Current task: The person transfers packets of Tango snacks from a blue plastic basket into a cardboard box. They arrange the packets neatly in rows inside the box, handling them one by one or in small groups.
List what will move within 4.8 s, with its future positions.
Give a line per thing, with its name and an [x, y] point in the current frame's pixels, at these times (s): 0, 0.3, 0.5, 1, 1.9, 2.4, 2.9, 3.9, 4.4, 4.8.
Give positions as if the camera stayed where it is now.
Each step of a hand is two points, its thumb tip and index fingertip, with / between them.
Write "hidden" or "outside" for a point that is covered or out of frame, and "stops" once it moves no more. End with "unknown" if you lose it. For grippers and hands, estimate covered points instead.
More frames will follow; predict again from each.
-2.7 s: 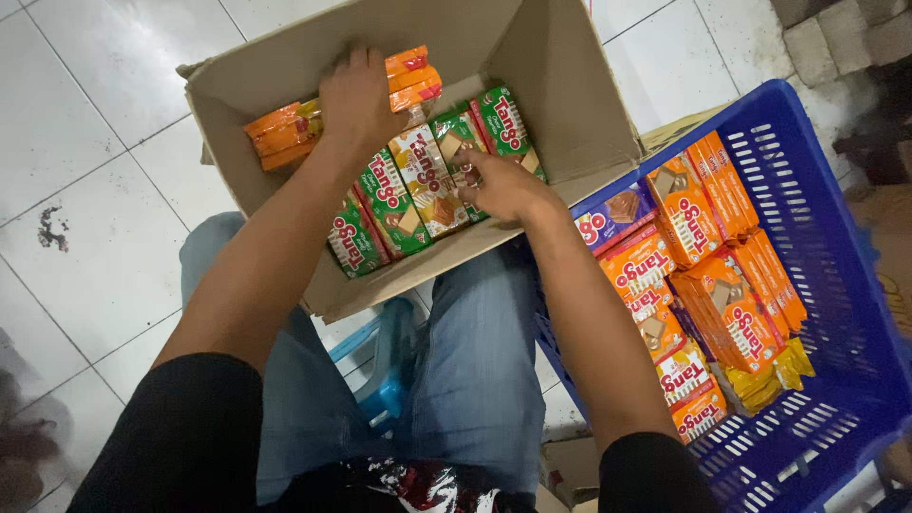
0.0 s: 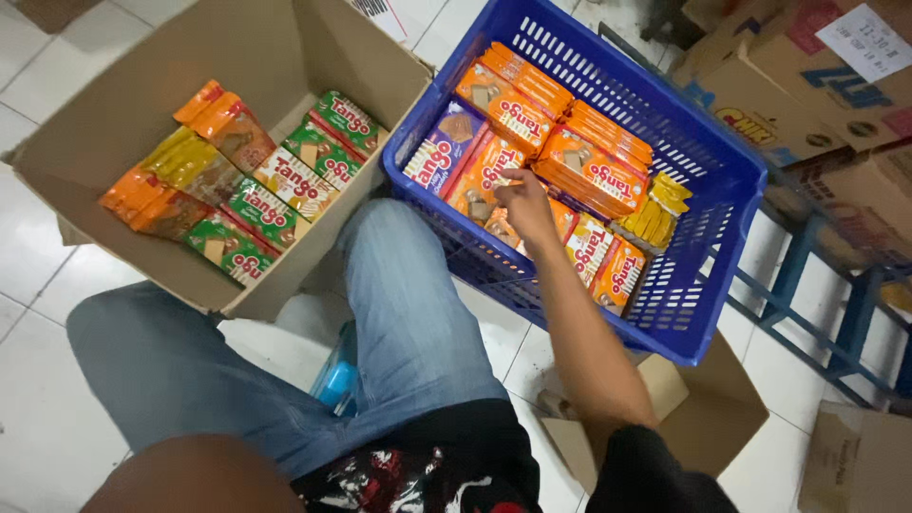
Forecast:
bunch of orange Tango packets: [484, 174] [484, 174] [484, 174] [501, 184] [221, 60] [251, 58] [249, 97] [259, 90] stops
right hand: [498, 189]/[504, 175] [489, 176]/[505, 183] [484, 182]/[496, 190] [507, 174]/[522, 172] [256, 99]/outside [281, 65]/[236, 31] [264, 99]/[224, 72] [305, 79]/[319, 82] [515, 241]/[515, 236] [531, 248]/[530, 240]

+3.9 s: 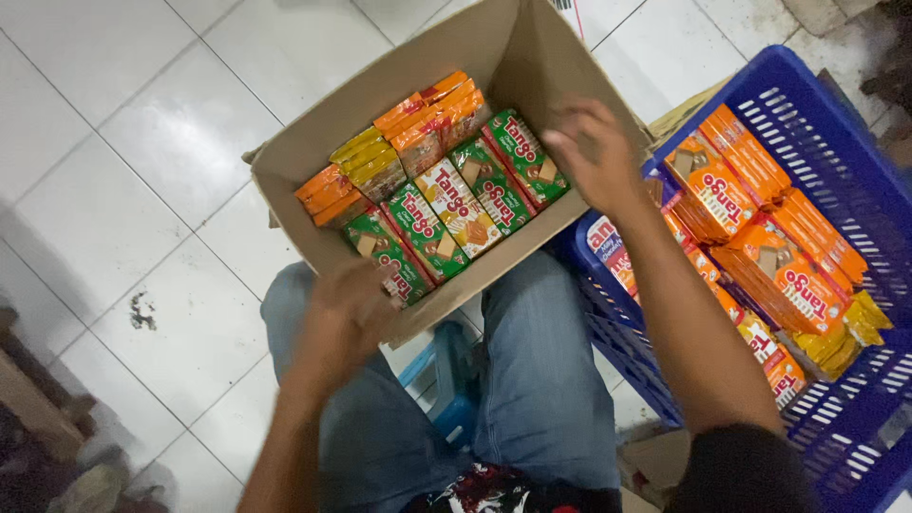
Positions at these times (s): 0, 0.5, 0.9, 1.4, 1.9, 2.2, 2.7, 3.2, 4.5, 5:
bunch of purple Tango packets: [606, 237] [606, 237] [651, 203] [649, 211] [744, 224] [781, 218] [642, 102] [536, 46] [501, 84] [498, 80]
left hand: [397, 303]/[397, 269] [624, 383]/[649, 360] [686, 246]/[665, 204] [662, 219]/[664, 190] [720, 273]/[730, 186] [783, 293]/[772, 189] [646, 162]/[725, 31] [541, 82]/[526, 24] [499, 98]/[492, 70] [493, 107]/[499, 67]
right hand: [546, 140]/[557, 144] [705, 353]/[697, 340] [720, 366]/[717, 352] [727, 374]/[723, 359] [712, 362]/[733, 330] [695, 278]/[771, 243] [613, 172]/[689, 85] [608, 128]/[628, 83] [608, 129]/[614, 106] [609, 129]/[615, 103]

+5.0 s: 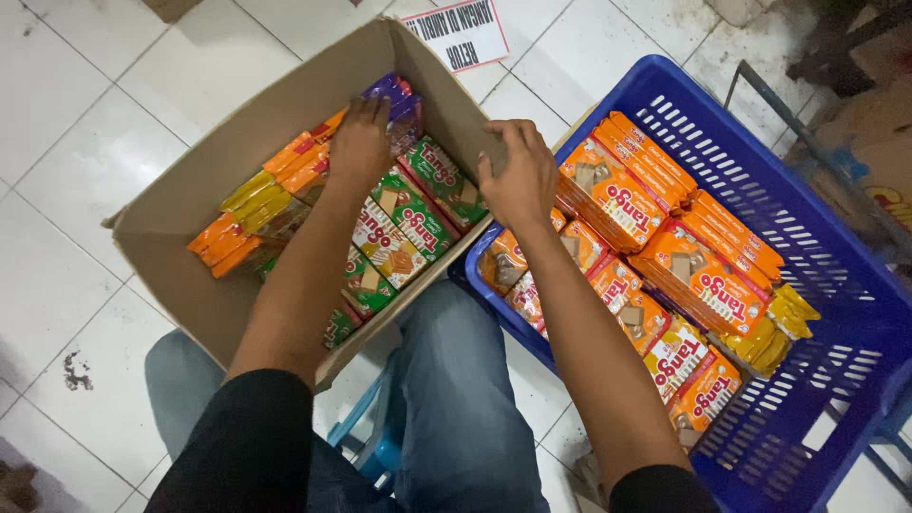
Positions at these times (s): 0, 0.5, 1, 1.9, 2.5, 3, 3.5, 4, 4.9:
bunch of orange Tango packets: [701, 278] [701, 278] [701, 278] [682, 277] [657, 312] [642, 307] [204, 226] [250, 279] [300, 300]
left hand: [390, 138]/[388, 98] [326, 307]/[322, 270] [495, 406]/[510, 384] [568, 349]/[571, 336] [569, 351]/[569, 339] [523, 354]/[516, 297] [176, 212]/[78, 178] [206, 256]/[156, 219] [148, 266]/[115, 228]
right hand: [487, 159]/[488, 133] [489, 156]/[498, 133] [496, 259]/[523, 210] [688, 309]/[710, 283] [650, 353]/[697, 322] [626, 381]/[707, 312] [243, 306]/[300, 213] [253, 321]/[287, 244] [285, 299]/[320, 264]

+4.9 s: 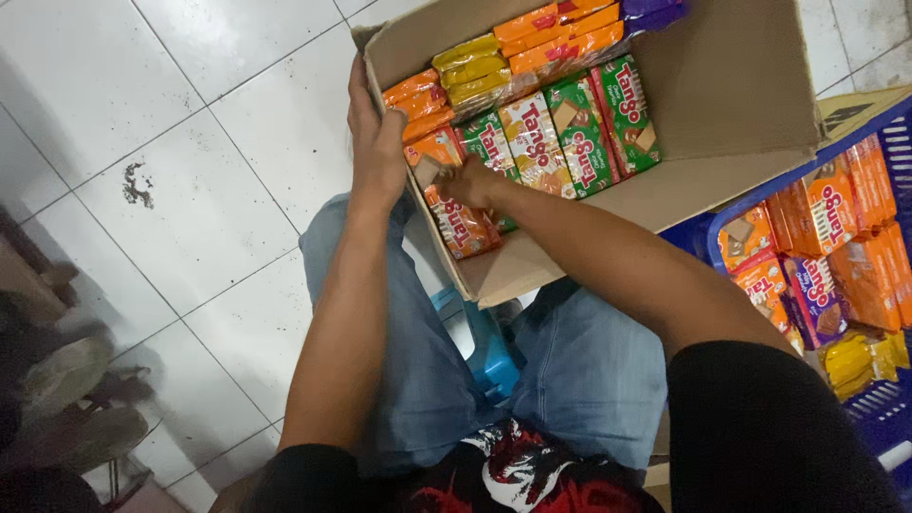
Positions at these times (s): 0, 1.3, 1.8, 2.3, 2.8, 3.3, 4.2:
bunch of orange Tango packets: [452, 195] [471, 187] stops
bunch of orange Tango packets: [822, 207] [822, 207] [822, 207] [810, 189] [845, 223] outside [517, 160]
left hand: [394, 114]/[363, 55] [405, 114]/[366, 56] [878, 282]/[911, 291] [782, 215]/[860, 196] [819, 261]/[896, 220] outside [529, 174]/[560, 169]
right hand: [438, 189]/[472, 163] [744, 320]/[758, 299] [765, 413]/[777, 394] [763, 412]/[778, 392] [765, 408]/[778, 385] [749, 399]/[753, 378] [619, 220]/[615, 217]

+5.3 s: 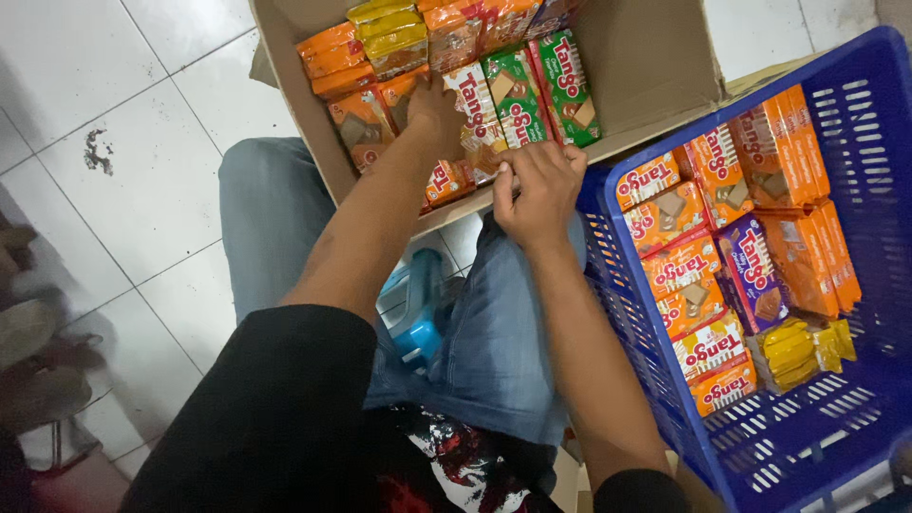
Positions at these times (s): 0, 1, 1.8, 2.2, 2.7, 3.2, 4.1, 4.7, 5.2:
bunch of orange Tango packets: [815, 256] [815, 256] [815, 256] [805, 254] [798, 255] [882, 272] [504, 47] [464, 111] [469, 114]
left hand: [466, 157]/[463, 118] [601, 161]/[596, 155] [686, 337]/[650, 317] [683, 341]/[651, 320] [674, 333]/[646, 315] [695, 348]/[679, 332] outside outside outside
right hand: [504, 165]/[498, 163] [531, 182]/[529, 172] [731, 331]/[743, 310] [796, 262]/[845, 241] [782, 265]/[840, 242] [858, 301]/outside [485, 77]/outside [462, 107]/[477, 39] [474, 109]/[473, 90]

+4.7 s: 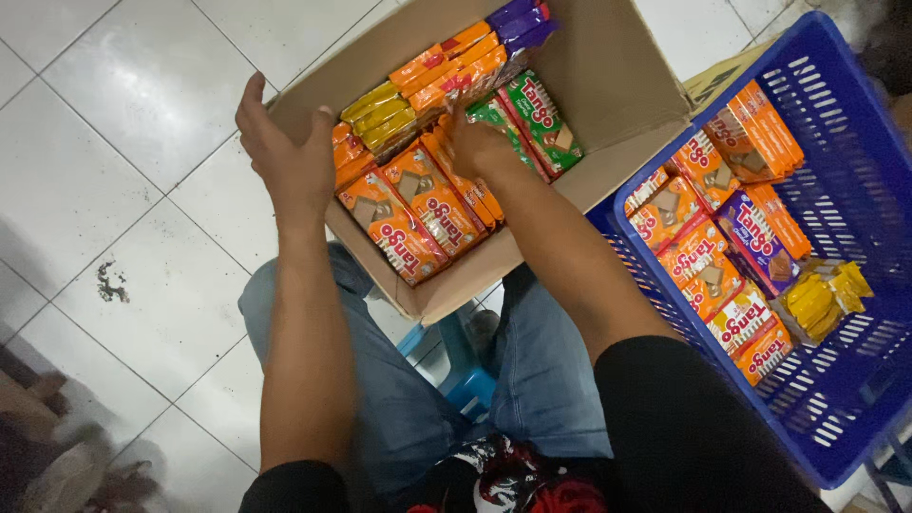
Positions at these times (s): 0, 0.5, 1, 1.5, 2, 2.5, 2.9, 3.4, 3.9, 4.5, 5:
bunch of orange Tango packets: [465, 171] [466, 169] [477, 175] [474, 167] [474, 173] [475, 174] [492, 168] stops
left hand: [320, 114]/[262, 79] [323, 114]/[265, 79] [324, 117]/[268, 83] [324, 121]/[273, 86] [326, 122]/[278, 89] [329, 122]/[279, 88] [327, 117]/[279, 81] [640, 225]/[643, 215] [682, 268]/[653, 257] [680, 275]/[658, 253] [690, 274]/[665, 253]
right hand: [464, 169]/[462, 108] [470, 164]/[464, 148] [475, 164]/[475, 159] [453, 172]/[481, 131] [467, 144]/[487, 138] [483, 172]/[489, 152] [478, 141]/[468, 107] [686, 315]/[686, 287] [737, 251]/[733, 233] [745, 147]/[780, 115] [754, 162]/[798, 126]

